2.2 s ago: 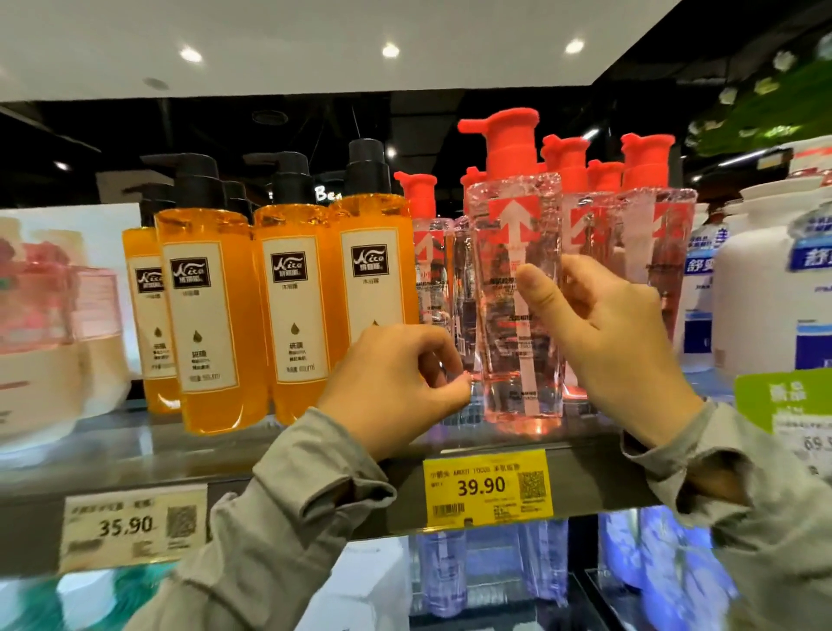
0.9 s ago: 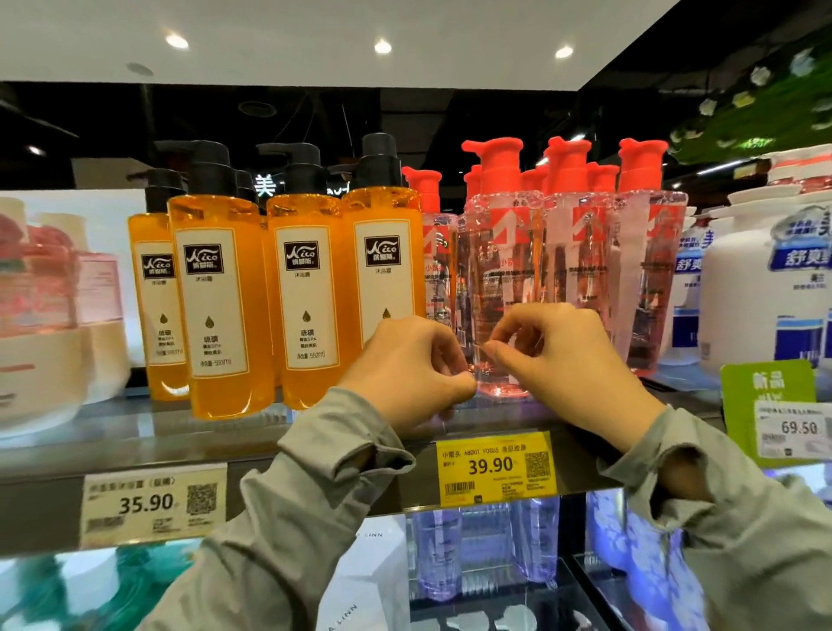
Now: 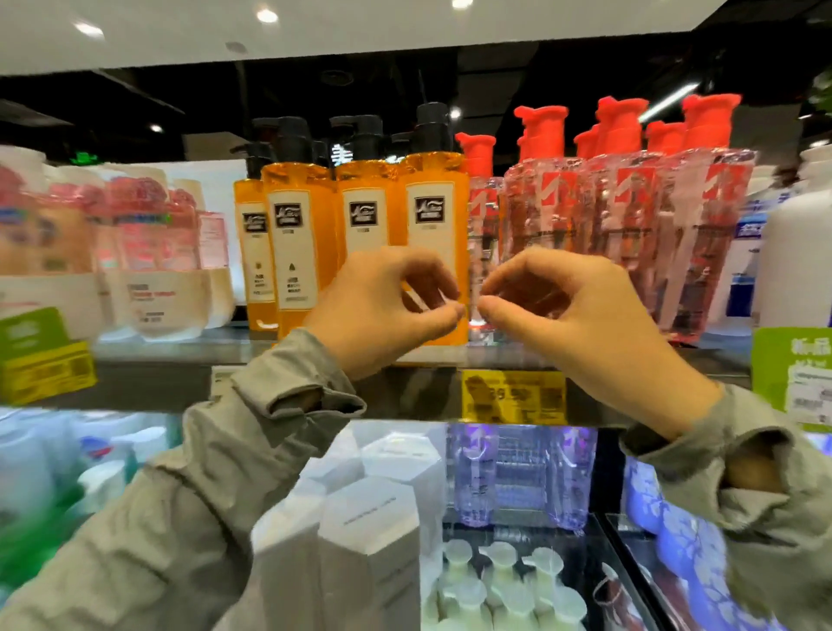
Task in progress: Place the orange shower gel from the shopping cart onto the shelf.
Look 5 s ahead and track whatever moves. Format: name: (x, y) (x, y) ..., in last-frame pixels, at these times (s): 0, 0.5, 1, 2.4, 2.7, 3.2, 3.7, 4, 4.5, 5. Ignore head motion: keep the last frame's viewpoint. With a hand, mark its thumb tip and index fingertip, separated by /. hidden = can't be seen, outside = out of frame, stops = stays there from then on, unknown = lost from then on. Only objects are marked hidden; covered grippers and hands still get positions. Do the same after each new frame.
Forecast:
left hand: (465, 306)/(459, 297) outside/(30, 598) unknown
right hand: (477, 299)/(479, 298) (134, 578)/(146, 519) unknown

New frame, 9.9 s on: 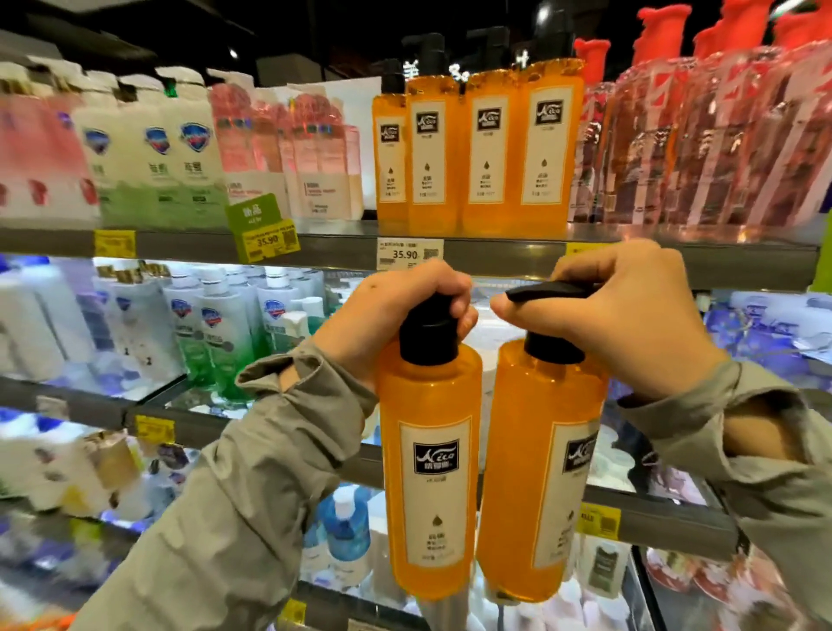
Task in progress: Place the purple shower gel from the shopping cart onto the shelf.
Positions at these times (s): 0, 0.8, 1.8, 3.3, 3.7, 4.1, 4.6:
orange shower gel bottle with black pump: (430, 455) (312, 205) (324, 149) (369, 151) (371, 151) (375, 153) (378, 154)
orange shower gel bottle with black pump: (541, 455) (378, 189) (391, 140) (393, 139) (394, 138) (397, 140) (390, 139)
left hand: (472, 292)/(456, 320) (342, 15)/(315, 59) outside (381, 151)/(357, 110) (377, 177)/(363, 140) (378, 174)/(365, 147) (381, 179)/(361, 167)
right hand: (492, 299)/(533, 319) (334, 51)/(370, 56) outside/(380, 6) (367, 66)/(409, 49) (381, 158)/(434, 87) (386, 157)/(430, 100) (384, 166)/(425, 98)

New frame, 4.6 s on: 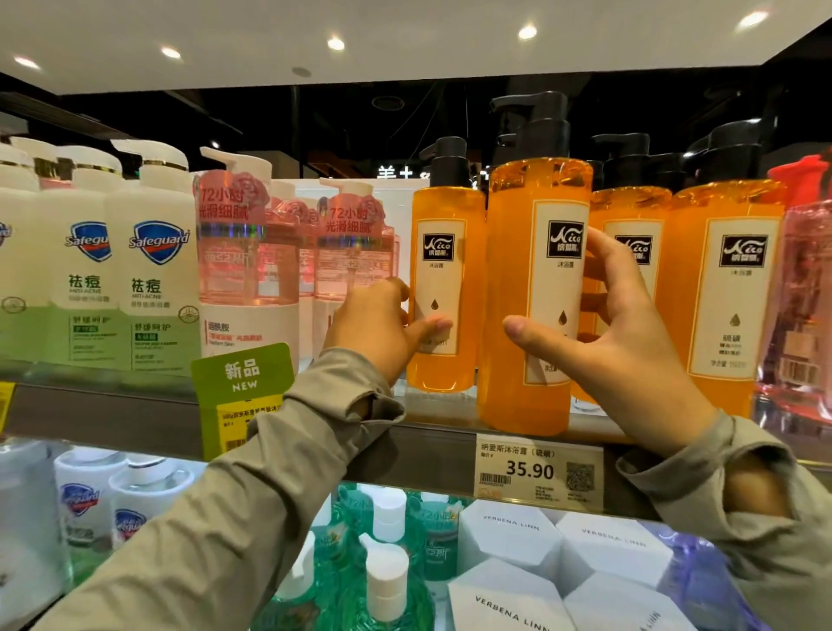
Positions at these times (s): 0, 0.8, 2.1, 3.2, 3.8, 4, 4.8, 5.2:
orange shower gel bottle with black pump: (534, 282) (445, 278) (441, 278) hidden hidden hidden hidden hidden
left hand: (455, 318)/(414, 293) (389, 339)/(410, 318) (407, 353)/(404, 348) unknown
right hand: (518, 325)/(568, 217) (383, 323)/(495, 222) (459, 386)/(466, 325) unknown

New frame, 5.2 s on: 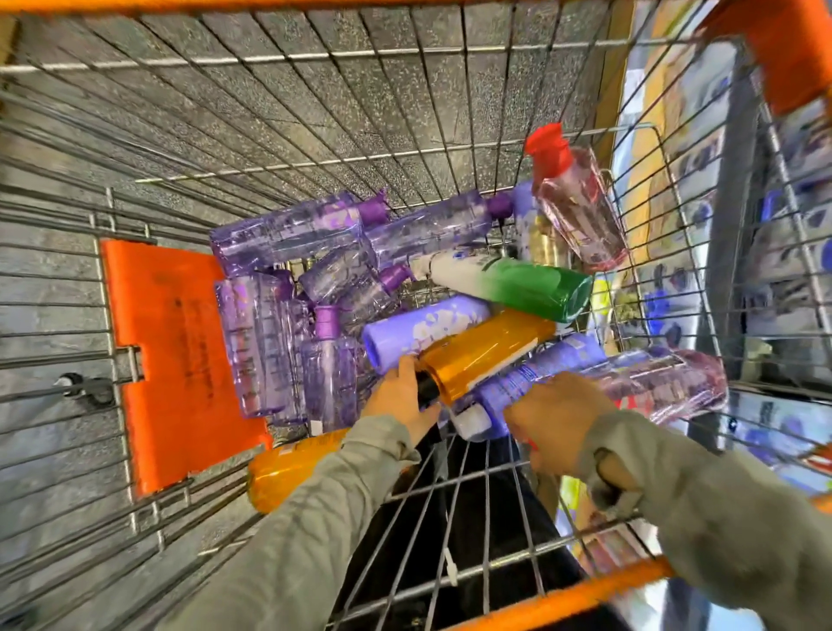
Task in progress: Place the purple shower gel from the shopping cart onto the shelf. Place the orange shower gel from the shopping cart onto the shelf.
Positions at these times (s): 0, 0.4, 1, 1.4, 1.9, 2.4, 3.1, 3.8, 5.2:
orange shower gel bottle with black pump: (481, 351) (489, 359) (505, 338) (511, 335) (508, 296) (588, 488) hidden hidden hidden
clear pink bottle with red pump: (646, 389) (659, 386) (657, 367) (656, 317) (611, 314) hidden hidden hidden hidden
left hand: (440, 404)/(414, 362) (454, 397)/(431, 358) (537, 362)/(533, 325) (532, 337)/(529, 323) (535, 291)/(550, 275) unknown
right hand: (529, 437)/(516, 424) (550, 433)/(513, 405) (530, 383)/(531, 338) (578, 332)/(593, 278) (639, 284)/(633, 223) unknown

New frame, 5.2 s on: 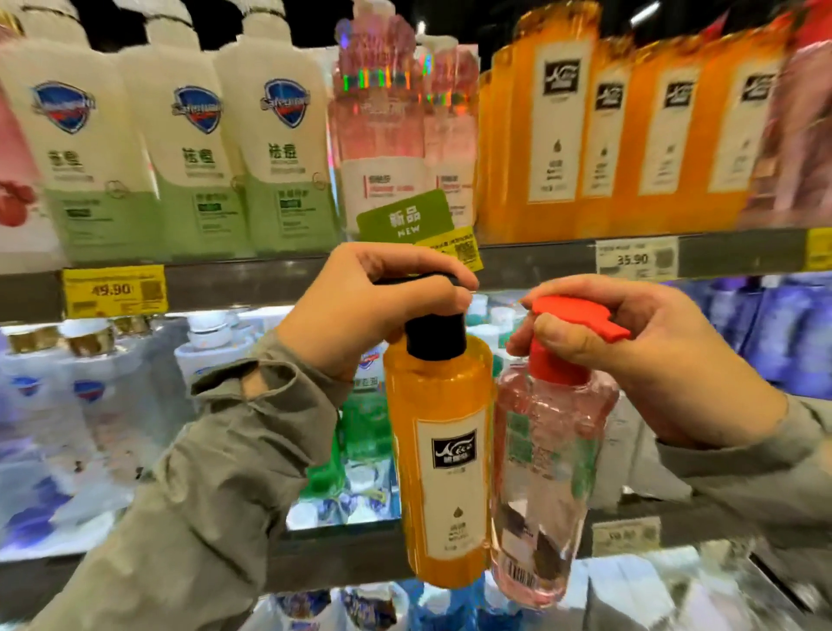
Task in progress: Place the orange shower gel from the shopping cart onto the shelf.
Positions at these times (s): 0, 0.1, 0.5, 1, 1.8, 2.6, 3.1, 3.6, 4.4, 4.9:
orange shower gel bottle with black pump: (442, 445) (458, 430) (621, 338) outside outside (744, 59) (697, 102) (715, 96) (736, 96) (736, 96)
clear pink bottle with red pump: (547, 468) (571, 450) (732, 360) outside outside (737, 103) (738, 116) (727, 123) (724, 127) (733, 130)
left hand: (480, 305)/(486, 290) (502, 280)/(507, 262) (637, 181)/(663, 172) (819, 190)/(831, 159) outside outside outside outside outside (728, 25)/(700, 19)
right hand: (561, 337)/(519, 305) (596, 309)/(545, 277) (735, 215)/(689, 202) outside outside outside outside outside outside outside

